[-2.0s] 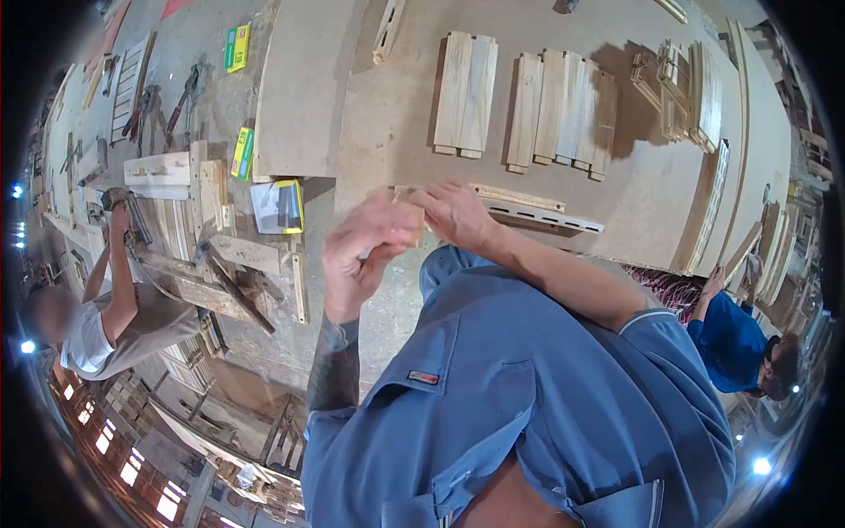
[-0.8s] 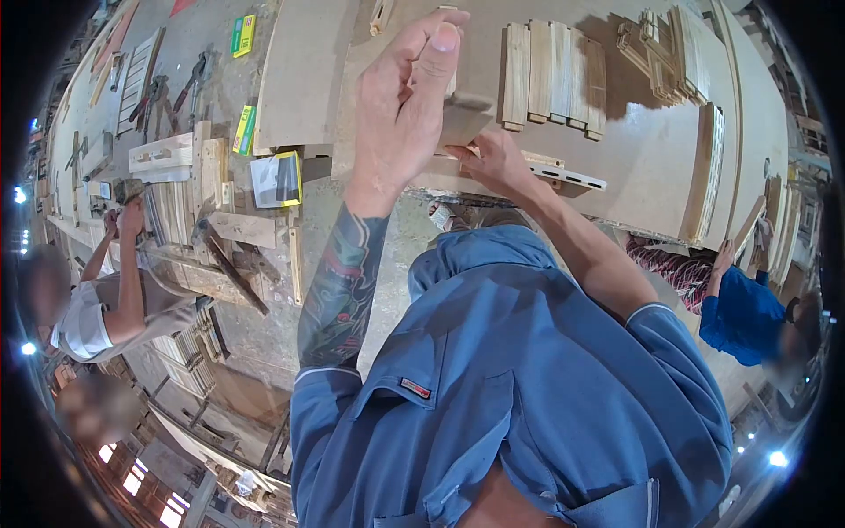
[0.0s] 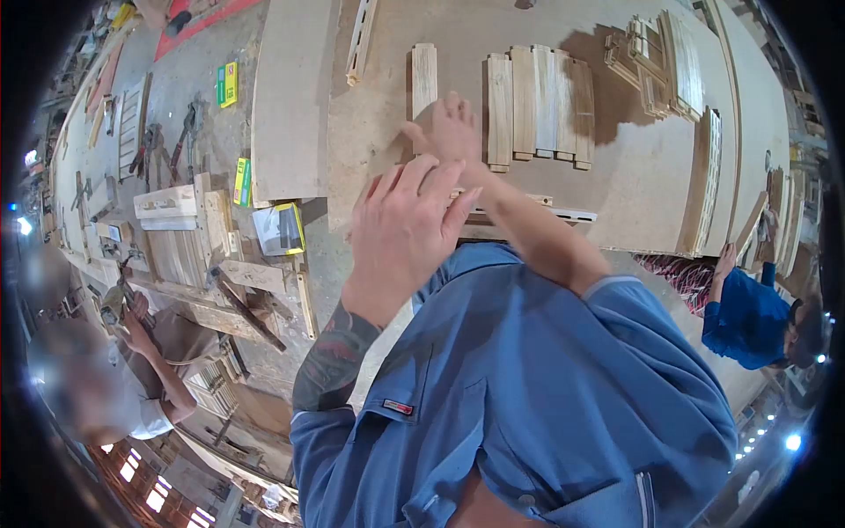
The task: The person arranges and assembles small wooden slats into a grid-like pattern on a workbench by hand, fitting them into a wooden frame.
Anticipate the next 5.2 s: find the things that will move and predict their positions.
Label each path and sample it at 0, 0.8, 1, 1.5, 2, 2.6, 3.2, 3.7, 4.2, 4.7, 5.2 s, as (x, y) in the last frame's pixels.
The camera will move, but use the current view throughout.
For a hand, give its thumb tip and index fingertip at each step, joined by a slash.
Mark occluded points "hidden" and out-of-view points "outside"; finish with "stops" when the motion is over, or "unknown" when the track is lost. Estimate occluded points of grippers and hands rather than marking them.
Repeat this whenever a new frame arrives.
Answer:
wooden slat: (424, 84) (499, 192) (481, 197) hidden hidden hidden hidden hidden hidden hidden hidden
wooden slat: (499, 111) (499, 111) (499, 111) (504, 97) (502, 146) (496, 218) hidden hidden hidden hidden hidden
wooden slat: (523, 102) (523, 102) (523, 102) (523, 102) (523, 102) (523, 102) (519, 98) (557, 146) (521, 151) (624, 252) hidden
greyish wooden slat: (544, 102) (544, 102) (544, 102) (544, 102) (544, 102) (544, 102) (516, 88) (522, 97) stops
left hand: (468, 196)/(455, 167) (466, 191)/(458, 161) (463, 190)/(456, 160) (468, 185)/(450, 159) (538, 186)/(532, 158) (532, 185)/(518, 156) (578, 206)/(543, 175) (574, 209)/(538, 180) (570, 204)/(537, 181) (556, 199)/(541, 176) (646, 220)/(626, 183)
right hand: (421, 123)/(432, 101) (469, 218)/(468, 203) (465, 219)/(469, 209) (483, 153)/(481, 122) (487, 148)/(493, 140) (501, 225)/(497, 211) (491, 145)/(517, 112) (517, 134)/(547, 113) (489, 148)/(497, 123) (530, 216)/(525, 200) (535, 222)/(531, 211)

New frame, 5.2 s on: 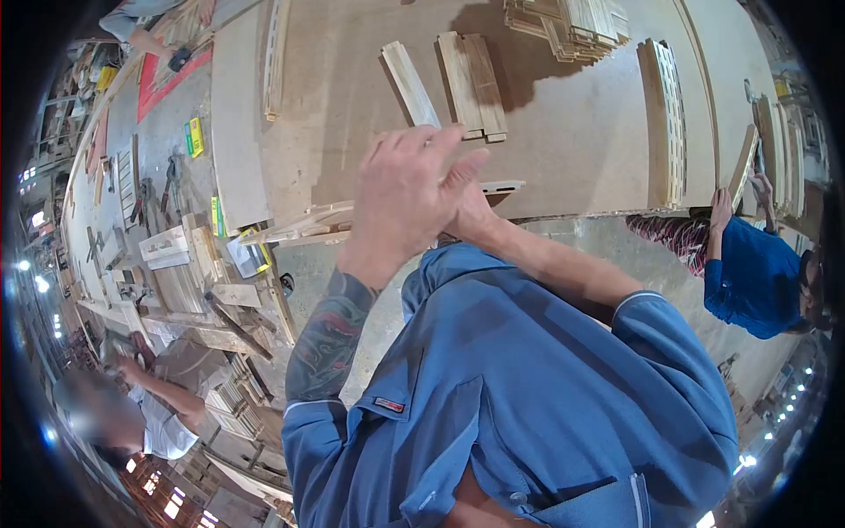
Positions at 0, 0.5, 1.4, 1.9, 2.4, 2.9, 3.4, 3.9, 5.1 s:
slotted wooden rail: (351, 215) (351, 215) (351, 215) (351, 215) (351, 215) (351, 215) (351, 215) (351, 215) (283, 153)
greyish wooden slat: (411, 87) (411, 87) (411, 87) (409, 88) (450, 125) (490, 166) hidden hidden (358, 187)
wooden slat: (461, 84) (461, 84) (461, 84) (461, 84) (461, 84) (461, 84) (439, 78) (549, 161) (360, 180)
wooden slat: (486, 87) (484, 74) (490, 191) hidden hidden hidden hidden hidden (323, 198)
left hand: (483, 162)/(457, 131) (483, 150)/(437, 124) (477, 154)/(451, 137) (537, 176)/(492, 154) (513, 139)/(481, 119) (503, 141)/(477, 129) (386, 173)/(364, 159) (388, 194)/(373, 178) (311, 255)/(328, 240)
right hand: (426, 202)/(415, 192) (484, 104)/(510, 94) (471, 204)/(457, 194) (430, 129)/(435, 104) (481, 153)/(478, 136) (489, 198)/(481, 186) (451, 103)/(466, 83) (521, 182)/(519, 174) (280, 93)/(288, 75)

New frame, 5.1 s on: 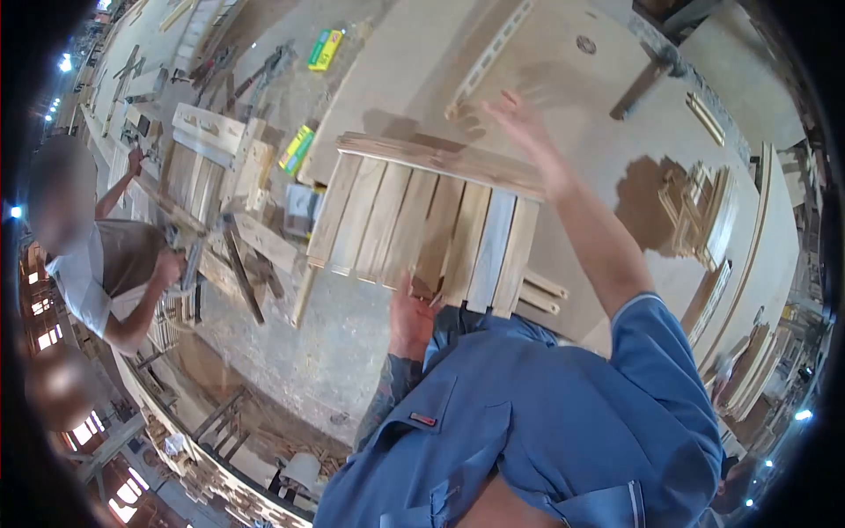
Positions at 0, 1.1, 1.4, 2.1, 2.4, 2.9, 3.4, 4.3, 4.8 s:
slotted wooden rail: (442, 161) outside outside hidden hidden hidden hidden hidden hidden
slotted wooden rail: hidden hidden hidden (694, 310) (677, 293) (485, 120) (511, 268) (521, 286) (521, 286)
slotted wooden rail: hidden hidden hidden (679, 291) (658, 271) (457, 108) (463, 66) stops
wooden slat: (333, 209) (410, 3) hidden hidden hidden hidden hidden hidden hidden
wooden slat: (358, 214) (431, 6) hidden hidden hidden hidden hidden hidden hidden
wooden slat: (383, 220) (450, 10) hidden hidden hidden hidden hidden hidden hidden
wooden slat: (411, 227) (470, 14) hidden hidden hidden hidden hidden hidden hidden
wooden slat: (437, 234) (493, 19) hidden hidden hidden hidden hidden hidden hidden
greyish wooden slat: (492, 248) (540, 32) (540, 32) hidden hidden hidden hidden hidden hidden
wooden slat: (516, 256) (560, 40) hidden hidden hidden hidden hidden hidden hidden
wooden slat: (465, 242) (517, 25) hidden hidden hidden hidden hidden hidden hidden
left hand: (405, 276)/(423, 269) (479, 128)/(480, 123) (468, 190)/(466, 180) (662, 329)/(658, 306) (633, 311)/(641, 288) (462, 199)/(436, 173) (428, 267)/(429, 244) (715, 242)/(699, 235) (559, 234)/(547, 213)
right hand: (486, 107)/(496, 92) (559, 233)/(577, 219) (647, 338)/(663, 341) (646, 353)/(651, 355) (608, 355)/(610, 345) (584, 318)/(588, 309) (573, 301)/(601, 266) (719, 255)/(714, 256) (618, 260)/(614, 256)

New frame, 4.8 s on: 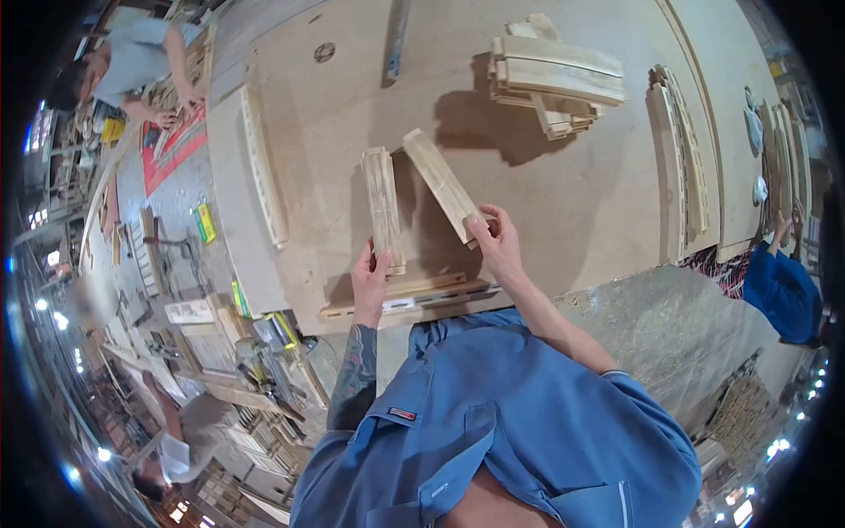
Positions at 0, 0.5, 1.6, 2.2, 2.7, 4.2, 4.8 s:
wooden slat: (383, 209) (376, 195) (325, 212) (330, 256) (309, 303) hidden hidden
wooden slat: hidden hidden (349, 221) (349, 221) (349, 221) (330, 297) hidden
wooden slat: (442, 185) (415, 178) (476, 179) stops
left hand: (389, 250)/(380, 234) (394, 227)/(371, 215) (330, 224)/(316, 219) (317, 254)/(312, 240) (252, 340)/(247, 321) (247, 351)/(253, 321) (310, 349)/(302, 322)
right hand: (472, 219)/(479, 211) (410, 217)/(431, 202) (474, 195)/(488, 184) (378, 258)/(389, 220) (319, 333)/(323, 320) (331, 312)/(328, 299) (352, 341)/(339, 333)

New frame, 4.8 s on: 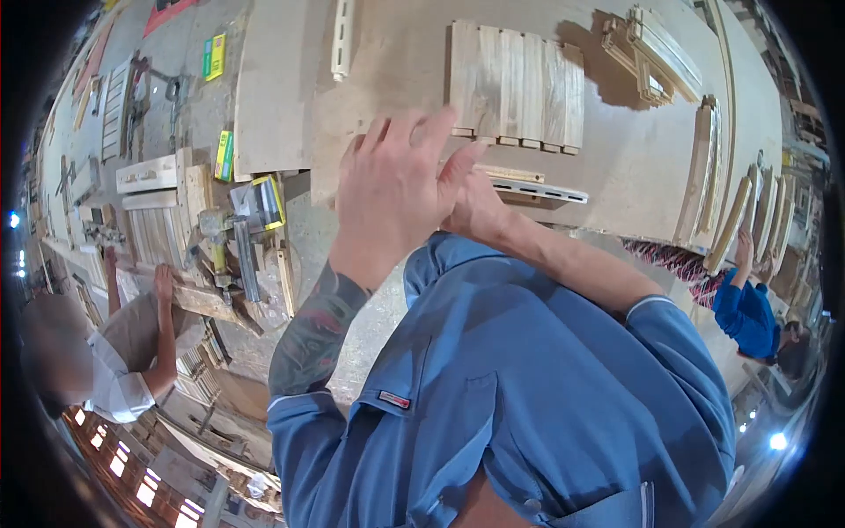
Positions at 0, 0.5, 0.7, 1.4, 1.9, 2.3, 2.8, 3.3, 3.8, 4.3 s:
wooden slat: (463, 77) (459, 88) (469, 68) (456, 182) hidden hidden hidden hidden hidden hidden
wooden slat: (487, 83) (487, 83) (487, 83) (487, 83) (469, 66) (490, 93) (559, 192) (521, 150) (490, 201) hidden
wooden slat: (511, 86) (511, 86) (511, 86) (511, 86) (511, 86) (511, 86) (511, 86) (511, 86) (511, 86) (463, 80)
left hand: (484, 151)/(456, 119) (470, 144)/(444, 122) (468, 139)/(441, 121) (466, 139)/(443, 121) (514, 151)/(475, 124) (515, 154)/(471, 123) (520, 158)/(467, 121) (505, 147)/(473, 125) (578, 160)/(550, 128) (587, 170)/(548, 143)
right hand: (426, 204)/(417, 187) (445, 52)/(454, 23) (453, 87)/(455, 70) (442, 198)/(434, 177) (448, 119)/(453, 85) (490, 129)/(488, 109) (578, 157)/(526, 138) (492, 177)/(487, 162) (493, 198)/(486, 184) (471, 126)/(476, 98)

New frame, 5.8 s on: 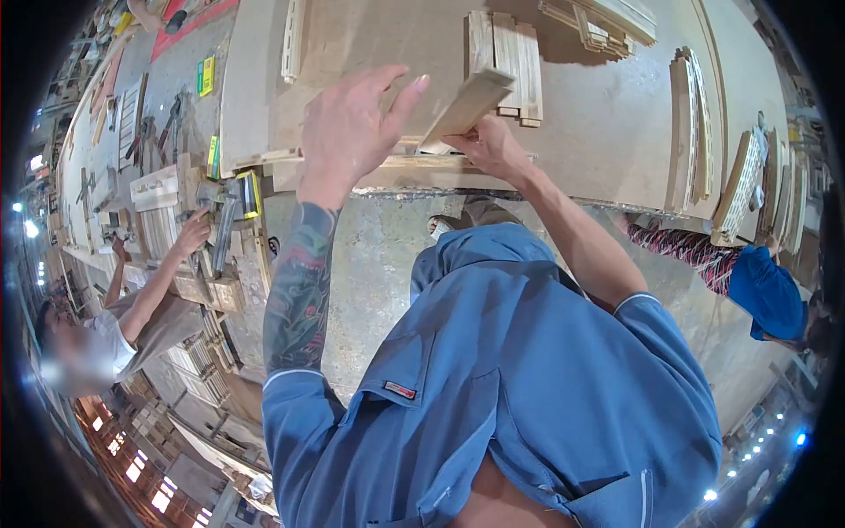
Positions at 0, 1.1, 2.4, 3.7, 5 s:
wooden slat: (481, 48) (465, 60) hidden hidden hidden
wooden slat: (506, 55) (506, 55) (506, 55) (506, 55) (546, 155)
left hand: (422, 85)/(399, 77) (460, 86)/(433, 79) (553, 98)/(523, 98) (608, 132)/(556, 121) (557, 110)/(522, 96)
right hand: (448, 140)/(445, 128) (479, 111)/(487, 105) (521, 92)/(542, 85) (522, 149)/(522, 131) (530, 164)/(527, 156)

